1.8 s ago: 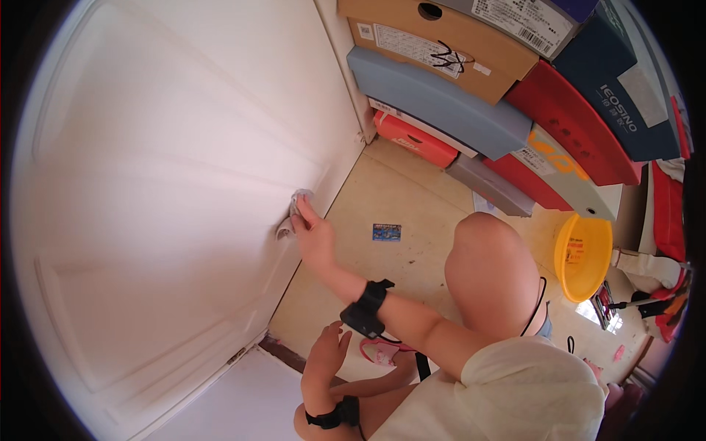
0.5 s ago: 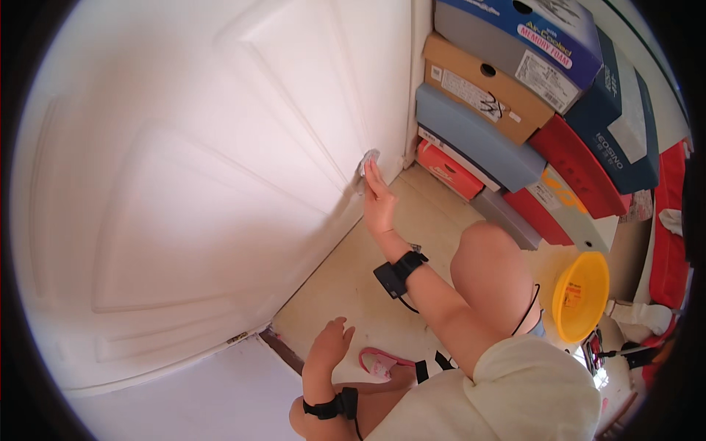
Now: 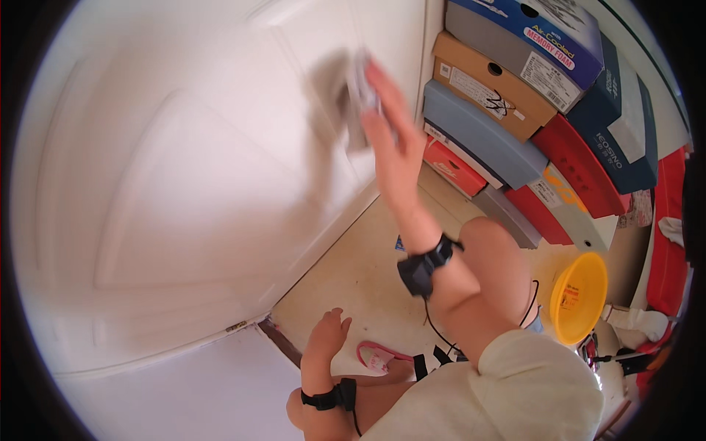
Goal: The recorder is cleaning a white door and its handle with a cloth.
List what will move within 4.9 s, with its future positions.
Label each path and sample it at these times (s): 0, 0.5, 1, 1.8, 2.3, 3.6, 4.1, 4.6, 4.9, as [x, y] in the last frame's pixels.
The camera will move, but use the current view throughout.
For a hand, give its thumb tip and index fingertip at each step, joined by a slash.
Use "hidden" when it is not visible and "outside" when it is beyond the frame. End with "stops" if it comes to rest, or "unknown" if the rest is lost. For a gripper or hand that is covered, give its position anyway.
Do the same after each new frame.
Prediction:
light gray cleaning cloth: [361, 99] [348, 146] [397, 22] [431, 171] [321, 247] [298, 276] [304, 265] [256, 274] [188, 287]
left hand: [348, 319]/[339, 311] [347, 322]/[337, 316] [349, 321]/[339, 316] [370, 321]/[359, 313] [374, 322]/[364, 314] [371, 369]/[360, 366] [375, 344]/[371, 343] [415, 347]/[411, 345] [423, 368]/[420, 362]
right hand: [369, 112]/[363, 77] [359, 166]/[336, 153] [410, 49]/[402, 10] [436, 169]/[436, 161] [328, 232]/[325, 231] [298, 283]/[304, 276] [306, 276]/[308, 271] [260, 274]/[257, 276] [191, 279]/[189, 280]

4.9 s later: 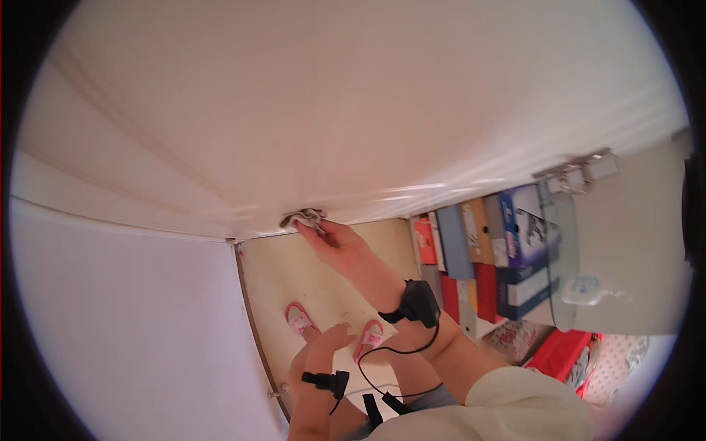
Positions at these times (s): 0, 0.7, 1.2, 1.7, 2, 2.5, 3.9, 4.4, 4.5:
light gray cleaning cloth: [306, 219] [450, 180] [490, 181] [517, 172] [615, 140] hidden hidden hidden hidden
left hand: [353, 335]/[350, 331] outside/[280, 437] [278, 421]/[271, 411] [293, 389]/[287, 374] [331, 384]/[321, 368] [428, 318]/[419, 302] [441, 328]/[431, 312] [294, 368]/[285, 355] [283, 369]/[276, 358]
right hand: [316, 218]/[309, 216] [445, 187]/[446, 178] [494, 184]/[498, 171] [512, 177]/[514, 170] [618, 146]/[611, 142] unknown

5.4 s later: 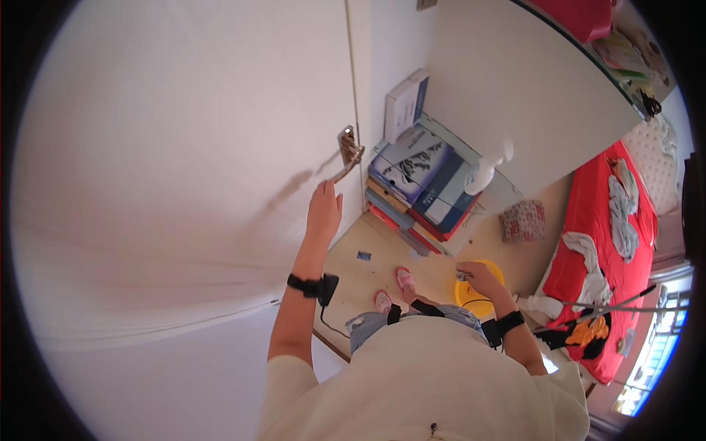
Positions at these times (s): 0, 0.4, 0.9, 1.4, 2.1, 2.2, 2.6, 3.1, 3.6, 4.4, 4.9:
light gray cleaning cloth: [463, 273] [483, 306] [505, 296] [522, 272] [501, 290] [501, 292] [485, 305] outside hidden hidden hidden
white paneled door with metal handle: [221, 187] [221, 187] [221, 187] [281, 250] [322, 404] [325, 407] outside outside outside outside hidden
left hand: [340, 195]/[332, 180] [363, 160]/[353, 168] [384, 180]/[371, 187] [419, 262]/[402, 267] [437, 402]/[419, 401] [437, 409]/[419, 409] [419, 434]/[408, 434] outside outside outside outside
right hand: [467, 275]/[457, 268] [487, 313]/[483, 300] [509, 304]/[505, 292] [525, 277]/[519, 268] [505, 293]/[496, 288] [503, 294]/[494, 290] [486, 306]/[474, 301] outside unknown

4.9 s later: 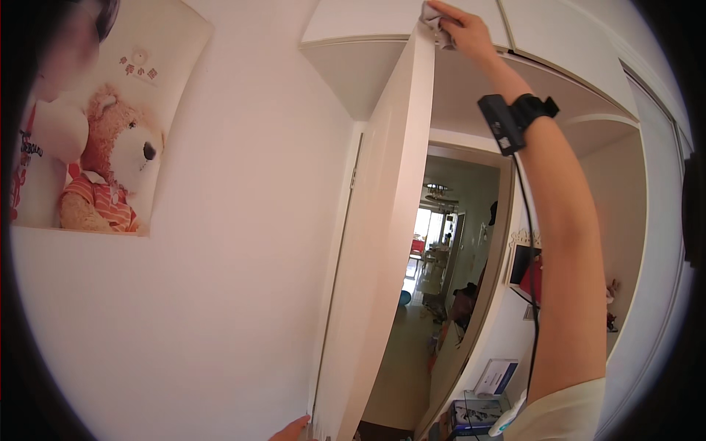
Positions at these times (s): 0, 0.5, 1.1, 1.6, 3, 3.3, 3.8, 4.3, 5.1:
light gray cleaning cloth: [436, 24] [383, 210] [404, 20] [393, 45] [330, 329] [316, 395] [305, 425] [309, 361] [299, 356]
white paneled door with metal handle: [373, 287] [364, 283] [372, 270] [365, 268] [327, 385] [315, 410] [310, 414] [306, 416] [297, 421]
left hand: outside/[308, 418] [357, 411]/[329, 382] [351, 414]/[327, 380] [346, 416]/[323, 383] [330, 438]/[304, 417] outside/[292, 439] outside outside outside
right hand: [441, 24]/[430, 8] [394, 238]/[369, 233] [415, 26]/[399, 19] [411, 50]/[393, 37] [342, 358]/[315, 351] [333, 404]/[307, 403] [317, 437]/[296, 432] [314, 383]/[291, 379] [312, 379]/[288, 374]

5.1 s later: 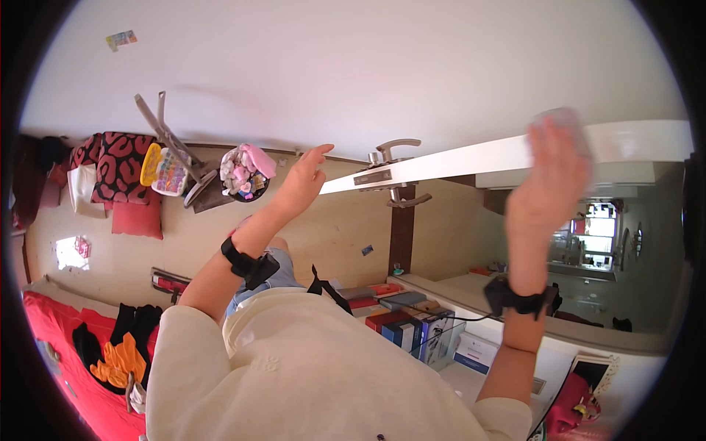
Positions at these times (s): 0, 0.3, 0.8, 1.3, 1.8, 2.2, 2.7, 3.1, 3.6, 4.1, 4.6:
light gray cleaning cloth: [560, 138] [393, 167] [343, 195] [382, 167] [405, 162] [418, 164] [440, 173] [423, 168] [475, 148] [340, 176] [483, 125]
white paneled door with metal handle: [430, 168] [430, 168] [430, 168] [442, 166] [456, 168] [471, 173] [481, 182] [464, 167] [445, 156] [458, 153] [477, 146]
left hand: [317, 173]/[328, 148] [296, 177]/[302, 156] [337, 199]/[342, 184] [388, 165]/[388, 150] [409, 163]/[412, 150] [420, 166]/[426, 152] [437, 180]/[451, 156] [429, 177]/[441, 144] [492, 164]/[504, 133] [359, 177]/[334, 155] [472, 151]/[490, 116]
right hand: [530, 166]/[526, 129] [378, 188]/[372, 170] [403, 218]/[407, 209] [410, 192]/[412, 192] [413, 194]/[410, 197] [413, 201]/[410, 198] [409, 210]/[412, 194] [409, 193]/[407, 188] [403, 177]/[402, 183] [404, 167]/[401, 174] [391, 177]/[393, 171]

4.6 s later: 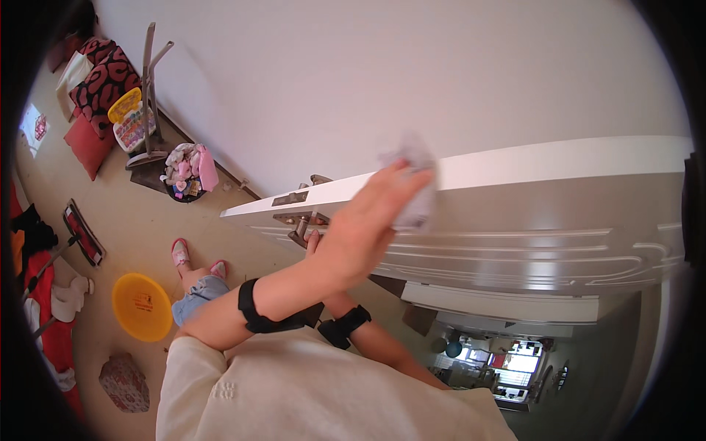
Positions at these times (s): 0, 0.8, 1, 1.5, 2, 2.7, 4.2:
light gray cleaning cloth: [411, 185] [261, 203] [281, 202] [287, 205] [288, 217] [263, 212] [241, 216]
white paneled door with metal handle: [408, 237] [362, 233] [364, 232] [372, 240] [362, 245] [368, 232] hidden
left hand: [391, 216]/[422, 174] [257, 209]/[254, 198] [289, 217]/[290, 200] [286, 223]/[290, 203] [284, 236]/[286, 213] [279, 234]/[277, 208] [242, 228]/[243, 216]
right hand: [307, 239]/[312, 234] [332, 245]/[329, 260] [336, 246]/[333, 261] [336, 260]/[328, 269] [334, 263]/[322, 269] [340, 245]/[326, 264] unknown

